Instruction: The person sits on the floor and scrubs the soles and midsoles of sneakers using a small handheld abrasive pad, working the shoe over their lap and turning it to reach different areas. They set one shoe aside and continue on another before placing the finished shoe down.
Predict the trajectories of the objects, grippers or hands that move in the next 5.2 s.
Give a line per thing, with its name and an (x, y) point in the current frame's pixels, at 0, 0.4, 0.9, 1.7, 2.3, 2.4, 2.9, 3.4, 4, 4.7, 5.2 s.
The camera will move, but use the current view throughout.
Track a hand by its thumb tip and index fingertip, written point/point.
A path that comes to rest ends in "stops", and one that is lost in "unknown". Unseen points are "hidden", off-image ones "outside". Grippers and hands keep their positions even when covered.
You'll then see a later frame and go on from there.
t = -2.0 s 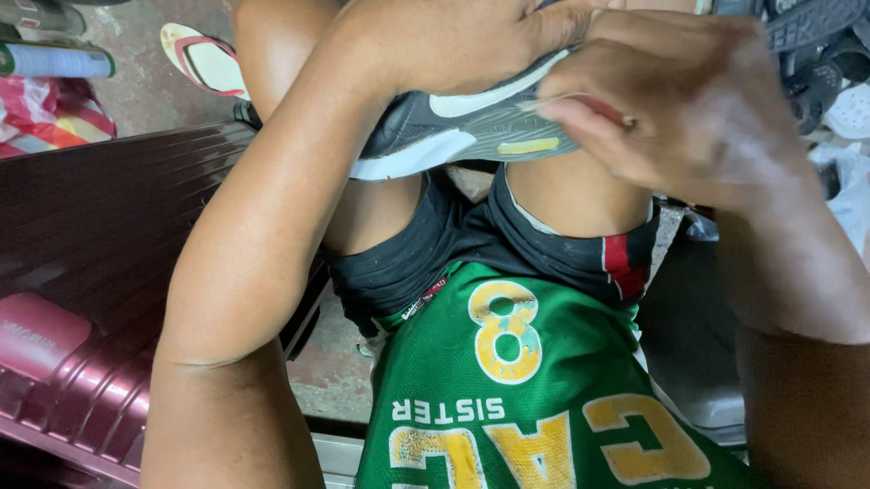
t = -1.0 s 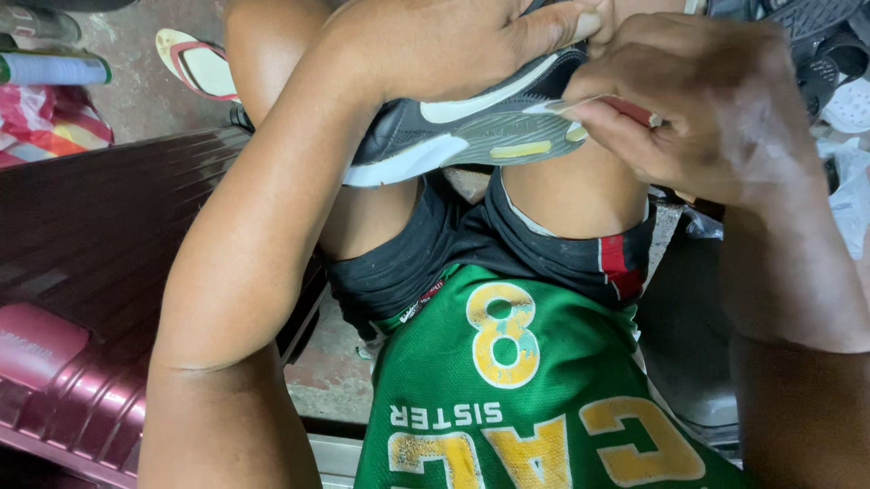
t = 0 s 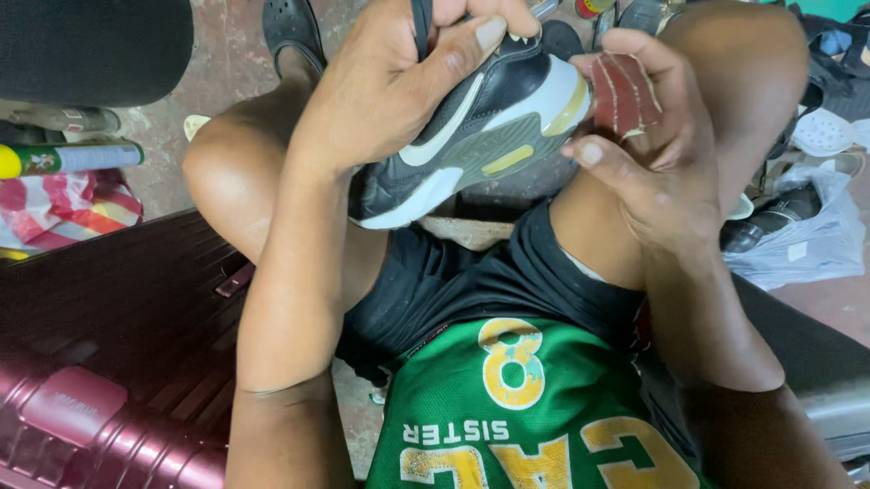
black, grey and white Nike sneaker: (469, 136) (480, 138) (491, 124) (506, 115) (498, 119) (499, 123) (502, 135) (500, 140) stops
creased red sandpaper piece: (623, 92) (583, 100) (580, 93) (575, 82) (554, 81) (553, 80) (552, 88) (552, 89) (552, 92) (552, 94) (559, 101)
left hand: (491, 30)/(518, 26) (493, 79)/(502, 41) (477, 130)/(491, 40) (401, 81)/(368, 56) (472, 114)/(469, 97) (471, 116)/(467, 102) (474, 122)/(462, 111) (476, 126)/(464, 111) (478, 126)/(465, 105) (481, 112)/(466, 96) (482, 120)/(454, 88)
right hand: (578, 145)/(616, 51) (537, 136)/(556, 58) (553, 98)/(552, 48) (528, 97)/(547, 49) (503, 99)/(531, 40) (501, 102)/(531, 44) (498, 114)/(526, 52) (509, 106)/(519, 60) (509, 109)/(518, 72) (511, 109)/(517, 78) (529, 98)/(523, 71)

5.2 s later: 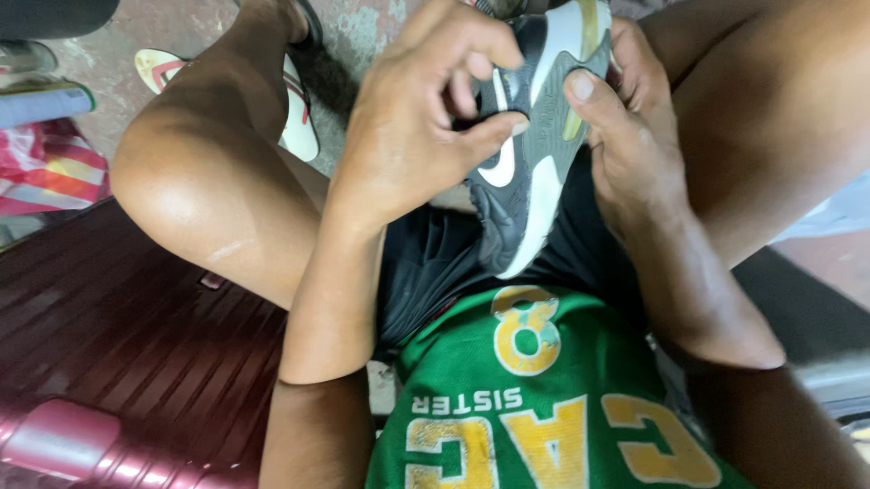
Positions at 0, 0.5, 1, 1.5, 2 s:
black, grey and white Nike sneaker: (538, 133) (571, 107) (533, 180) (494, 165) (480, 160)
creased red sandpaper piece: (614, 76) (645, 109) (679, 144) (631, 146) (590, 146)
left hand: (519, 106)/(487, 67) (566, 62)/(519, 73) (639, 107)/(570, 103) (608, 74)/(587, 68) (587, 56)/(570, 53)
right hand: (579, 75)/(568, 29) (740, 22)/outside (676, 141)/(713, 134) (601, 133)/(604, 137) (572, 133)/(582, 138)

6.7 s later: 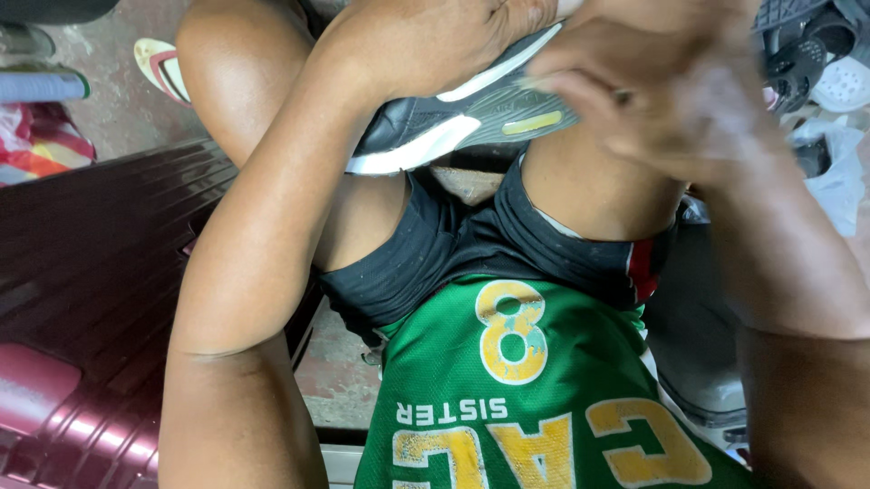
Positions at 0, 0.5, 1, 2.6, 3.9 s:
black, grey and white Nike sneaker: hidden hidden (456, 119) (438, 125) (453, 23)
right hand: (556, 79)/(557, 76) (551, 84)/(563, 83) (554, 88)/(562, 81) (539, 103)/(542, 92) outside

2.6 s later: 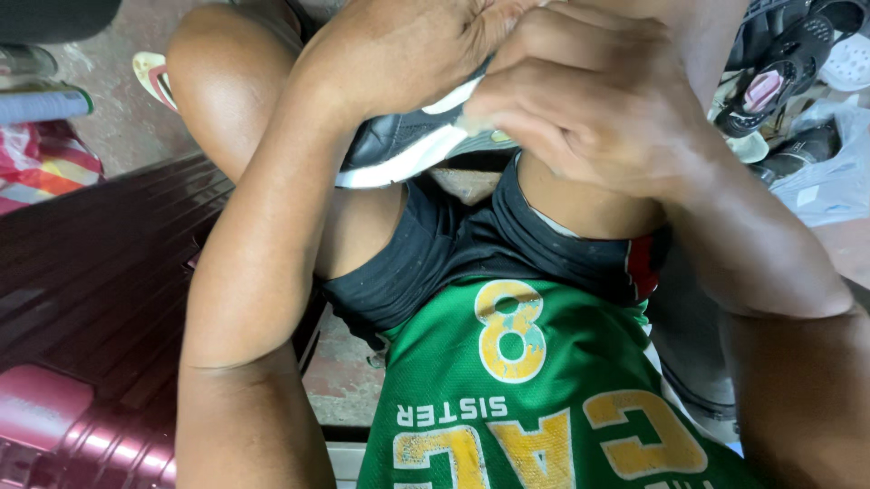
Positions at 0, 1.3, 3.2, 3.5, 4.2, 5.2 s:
black, grey and white Nike sneaker: (428, 133) (436, 37) hidden hidden outside (498, 141)
folded red sandpaper strip: hidden hidden outside outside outside (565, 123)
left hand: (525, 13)/(528, 12) outside unknown
right hand: (523, 111)/(525, 101) outside outside outside outside (567, 84)/(572, 69)

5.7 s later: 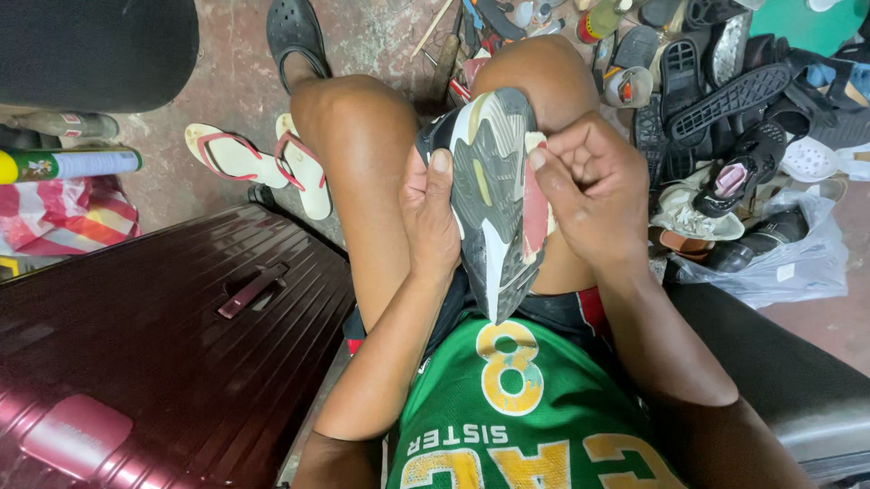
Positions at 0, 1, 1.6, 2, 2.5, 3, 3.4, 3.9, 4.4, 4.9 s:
black, grey and white Nike sneaker: (489, 197) (500, 237) (502, 233) (499, 233) (486, 237) (489, 246) (487, 250) (444, 258) stops
folded red sandpaper strip: (536, 197) (560, 223) (550, 227) (606, 175) (616, 196) (619, 227) (550, 271) (505, 279) (505, 267) (497, 258)
left hand: (441, 157)/(454, 131) (452, 167)/(511, 169) (453, 166)/(501, 165) (447, 166)/(506, 165) (434, 171)/(498, 172) (438, 193)/(446, 178) (468, 206)/(459, 160) (410, 225)/(412, 183) (406, 236)/(400, 198) (410, 233)/(401, 201)
right hand: (537, 150)/(549, 155) (530, 217)/(529, 204) (534, 223)/(532, 205) (593, 176)/(622, 155) (645, 221)/(616, 196) (607, 235)/(609, 213) (550, 254)/(548, 247) (503, 266)/(505, 263) (495, 260)/(506, 265) (487, 257)/(500, 261)

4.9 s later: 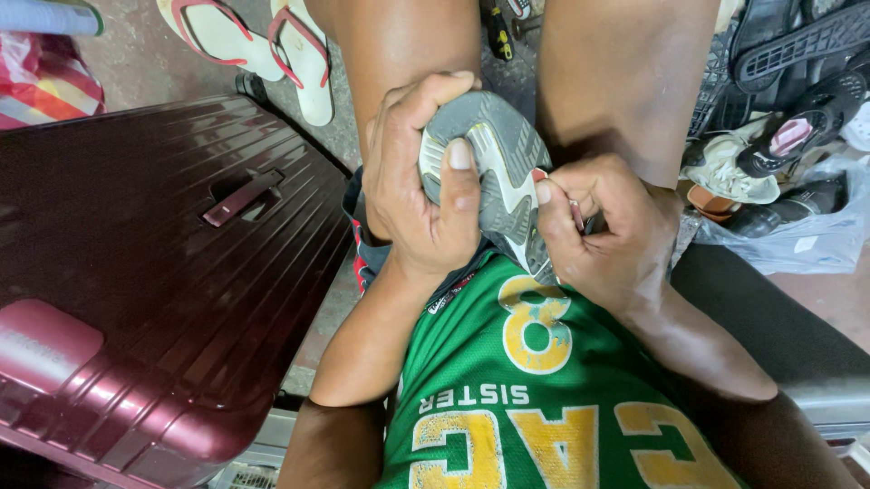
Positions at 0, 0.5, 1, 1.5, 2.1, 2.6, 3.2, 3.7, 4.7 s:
black, grey and white Nike sneaker: (495, 177) (494, 176) (493, 173) (493, 179) (480, 184) (473, 195) (469, 204) (473, 201) (478, 197)
folded red sandpaper strip: (552, 187) (552, 188) (550, 187) (570, 204) (552, 221) (550, 223) (543, 222) (545, 221) (551, 218)
left hand: (461, 137)/(451, 88) (465, 134)/(454, 79) (464, 138)/(451, 83) (467, 144)/(449, 86) (450, 162)/(437, 103) (441, 181)/(426, 121) (458, 203)/(430, 147) (460, 197)/(432, 140) (462, 192)/(438, 133)
right hand: (539, 185)/(556, 191) (541, 183)/(552, 191) (540, 180)/(553, 187) (537, 181)/(551, 187) (530, 202)/(543, 194) (524, 208)/(545, 205) (516, 207)/(528, 208) (517, 200)/(529, 203) (520, 197)/(532, 197)

